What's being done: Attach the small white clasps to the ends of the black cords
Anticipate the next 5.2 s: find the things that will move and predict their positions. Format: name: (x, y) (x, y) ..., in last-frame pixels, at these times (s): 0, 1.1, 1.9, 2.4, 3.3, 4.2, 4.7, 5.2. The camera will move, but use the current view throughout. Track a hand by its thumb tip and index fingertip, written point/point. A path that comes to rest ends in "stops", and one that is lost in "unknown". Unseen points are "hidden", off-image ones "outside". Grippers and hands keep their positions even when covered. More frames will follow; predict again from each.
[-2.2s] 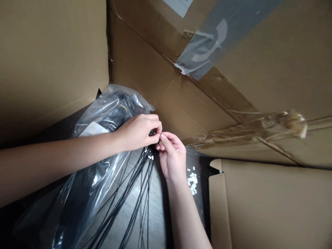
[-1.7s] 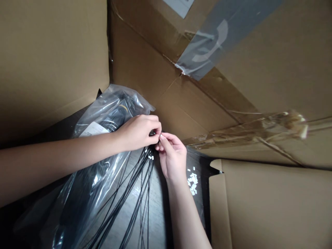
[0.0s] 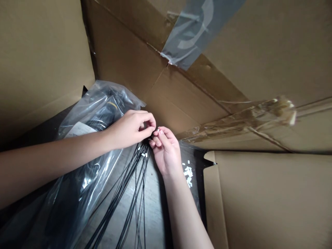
thin black cord: (124, 173) (129, 169) (130, 167) (126, 169) stops
left hand: (152, 129)/(153, 131) (153, 132)/(157, 133) (156, 130)/(155, 130) (155, 131)/(153, 132) (154, 133)/(152, 132) (157, 133)/(154, 133) stops
right hand: (159, 130)/(159, 129) (158, 130)/(162, 127) (155, 132)/(155, 130) (150, 133)/(155, 131) (149, 134)/(154, 133) (151, 136)/(154, 133) stops

